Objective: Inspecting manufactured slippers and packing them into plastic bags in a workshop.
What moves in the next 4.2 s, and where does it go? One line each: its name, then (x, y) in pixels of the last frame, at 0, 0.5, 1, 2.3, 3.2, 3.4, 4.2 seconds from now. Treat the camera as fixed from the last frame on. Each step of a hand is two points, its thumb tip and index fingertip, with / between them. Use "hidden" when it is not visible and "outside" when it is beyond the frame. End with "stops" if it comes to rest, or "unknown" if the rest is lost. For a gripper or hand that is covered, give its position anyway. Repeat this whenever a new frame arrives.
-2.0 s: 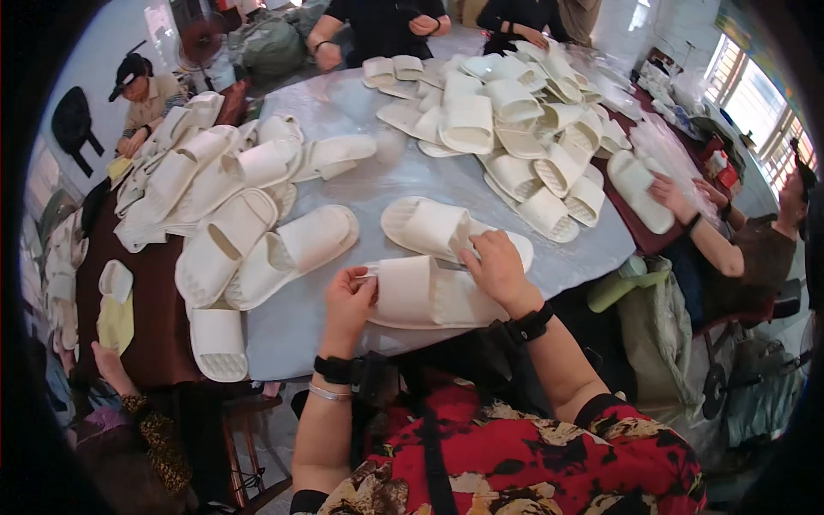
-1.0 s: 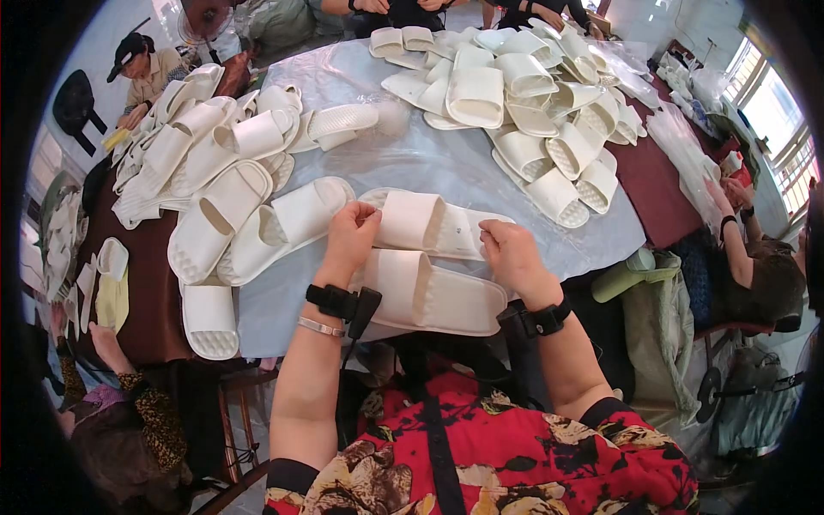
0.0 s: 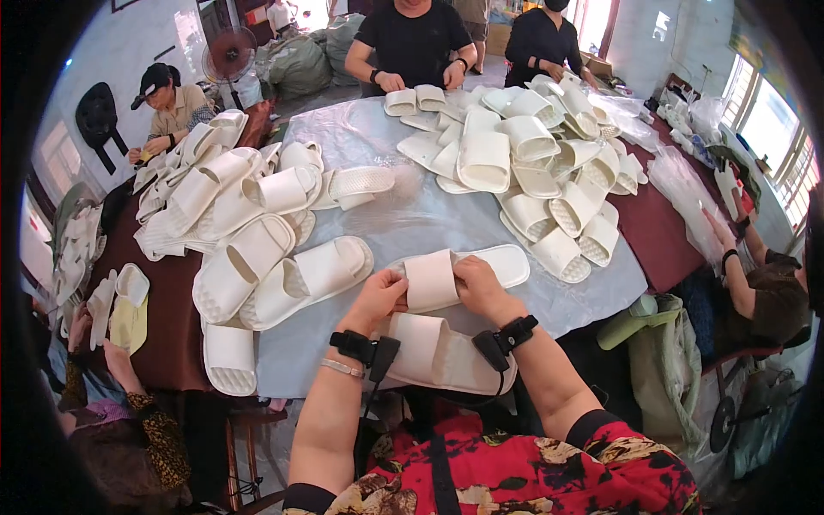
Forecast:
thin white plastic tie: hidden hidden hidden (393, 312) (404, 318) (408, 317) (414, 319)
left hand: (408, 279)/(408, 282) (419, 270)/(423, 274) (394, 276)/(395, 277) (380, 309)/(380, 307) (401, 323)/(399, 319) (405, 324)/(403, 320) (413, 326)/(410, 321)
right hand: (453, 280)/(453, 280) (448, 291)/(433, 281) (443, 287)/(429, 279) (407, 313)/(408, 308) (413, 323)/(413, 315) (419, 320)/(418, 315) (425, 321)/(424, 316)

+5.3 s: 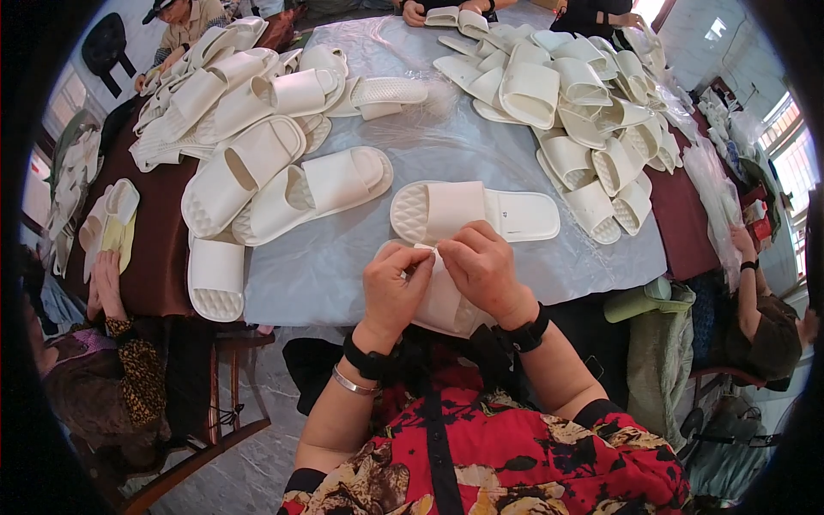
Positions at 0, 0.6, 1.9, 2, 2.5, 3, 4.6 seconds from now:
white slipper: (475, 212) (475, 212) (678, 117) (689, 152) (669, 206) (671, 199) hidden
white slipper: (448, 306) (448, 306) (686, 182) (681, 195) (643, 218) (640, 186) hidden
left hand: (429, 259)/(428, 253) (427, 257)/(425, 252) (383, 251)/(381, 249) (383, 253)/(381, 251) (387, 260)/(385, 258) (387, 265)/(385, 262) (308, 206)/(282, 217)
right hand: (448, 253)/(445, 246) (444, 257)/(439, 249) (758, 157)/(757, 162) (737, 180)/(737, 186) (650, 245)/(671, 234) (649, 208)/(653, 210) (481, 276)/(483, 272)

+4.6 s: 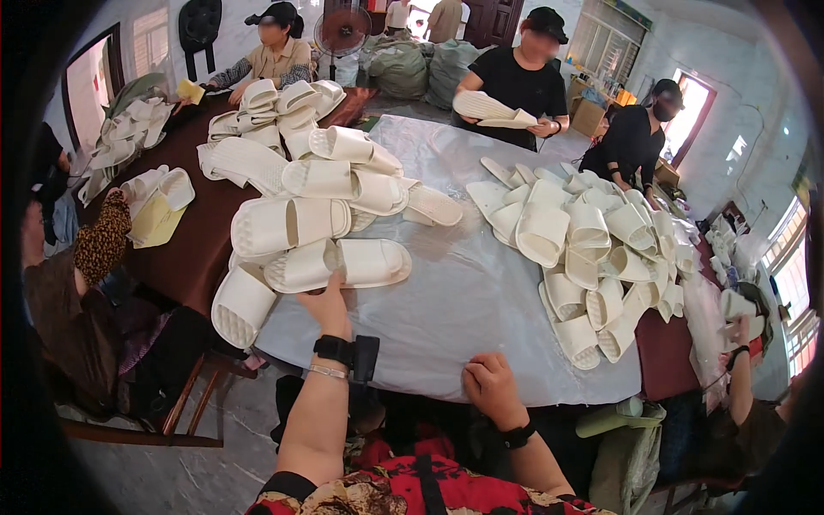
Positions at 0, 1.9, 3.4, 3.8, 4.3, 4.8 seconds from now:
white slipper: (337, 264) (482, 308) (406, 329) (393, 332) (391, 321) (397, 317)
white slipper: (348, 276) (383, 318) (453, 330) stops
left hand: (341, 274)/(314, 274) (369, 326)/(358, 302) (343, 313)/(349, 309) (377, 337)/(360, 306) (377, 327)/(360, 295) (458, 330)/(461, 319)
right hand: (469, 371)/(472, 368) (493, 327)/(516, 300) (436, 316)/(444, 293) (497, 330)/(501, 325) (538, 331)/(541, 332) (540, 317)/(546, 319)

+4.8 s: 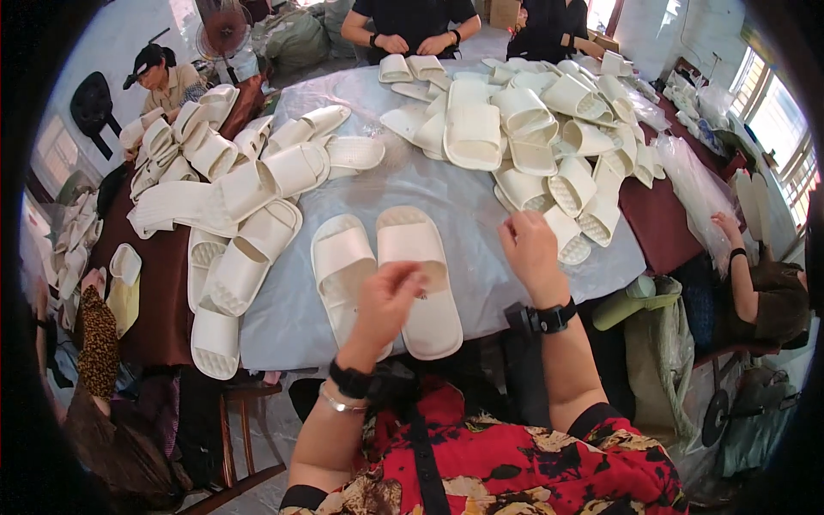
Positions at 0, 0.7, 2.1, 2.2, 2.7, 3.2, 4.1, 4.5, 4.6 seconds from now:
white slipper: (346, 277) (346, 277) (346, 277) (346, 277) (346, 277) (364, 306) (362, 301) (369, 305) (367, 305)
thin white plastic tie: hidden (450, 257) (398, 325) (401, 327) hidden hidden hidden hidden hidden
left hand: (415, 277)/(416, 263) (445, 255)/(451, 259) (392, 330)/(393, 324) (394, 330)/(395, 326) (355, 248)/(357, 236) (336, 263)/(325, 250) (346, 272)/(348, 275) (349, 268)/(347, 266) (348, 268)/(346, 266)
right hand: (503, 229)/(510, 230) (459, 242)/(456, 217) (401, 330)/(404, 325) (410, 331)/(412, 327) (422, 275)/(426, 271) (419, 305)/(425, 305) (378, 307)/(378, 299) (369, 365)/(359, 360) (365, 364)/(357, 358)

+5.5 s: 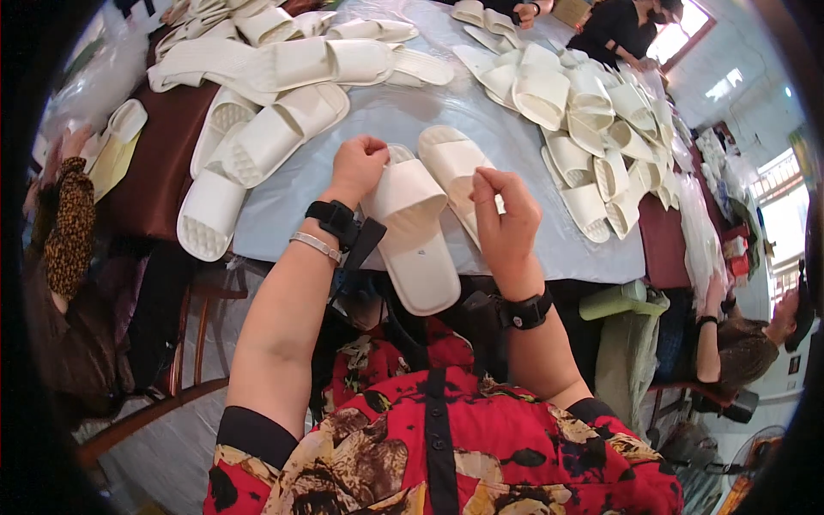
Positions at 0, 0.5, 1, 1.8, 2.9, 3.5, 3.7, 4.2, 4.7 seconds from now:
white slipper: (411, 229) (410, 259) stops
white slipper: (461, 180) (490, 188) (490, 187) (481, 186) hidden (473, 178) stops
bundle of clear plastic bags: (90, 84) (90, 84) (90, 84) (90, 84) (90, 84) (269, 175) (265, 180) (266, 181) (275, 131)
left hand: (386, 151)/(384, 149) (433, 133)/(431, 131) (441, 146)/(440, 144) (442, 149)/(441, 150) (441, 150)/(438, 148) (458, 137)/(458, 137) (461, 154)/(460, 153) (456, 159)/(455, 158) (445, 171)/(446, 167)
right hand: (477, 185)/(481, 177) (499, 239)/(504, 251) (489, 258)/(497, 266) (477, 235)/(486, 242) (226, 193)/(179, 43) (276, 241)/(262, 160) (279, 242)/(259, 174) (274, 234)/(253, 184) (300, 152)/(283, 142)

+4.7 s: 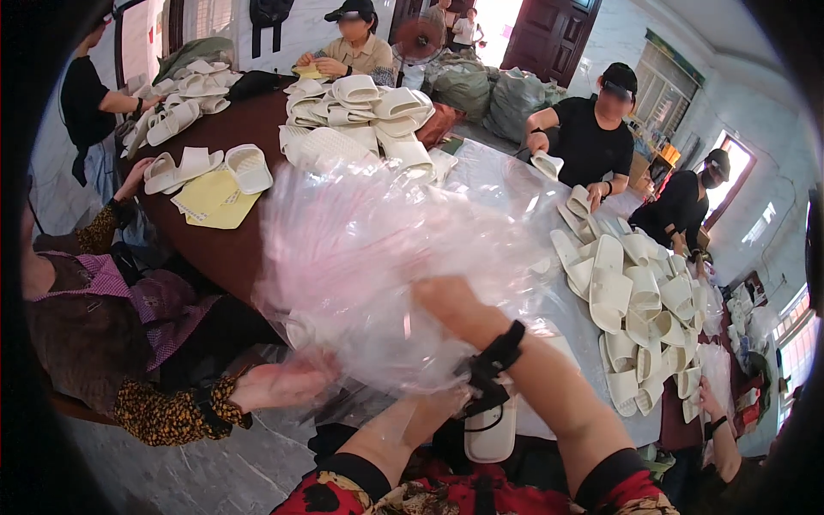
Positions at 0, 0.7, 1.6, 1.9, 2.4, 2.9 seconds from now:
bundle of clear plastic bags: (399, 270) (691, 229) (359, 338) (347, 325) (348, 315) (595, 227)
left hand: (527, 349)/(527, 345) (531, 336)/(529, 336) (506, 355)/(510, 346) (503, 361)/(509, 352) (506, 356)/(514, 346) (533, 344)/(531, 342)
right hand: (429, 309)/(418, 295) (678, 283)/(678, 268) (441, 375)/(425, 363) (423, 377)/(408, 347) (417, 351)/(401, 323) (630, 244)/(634, 229)

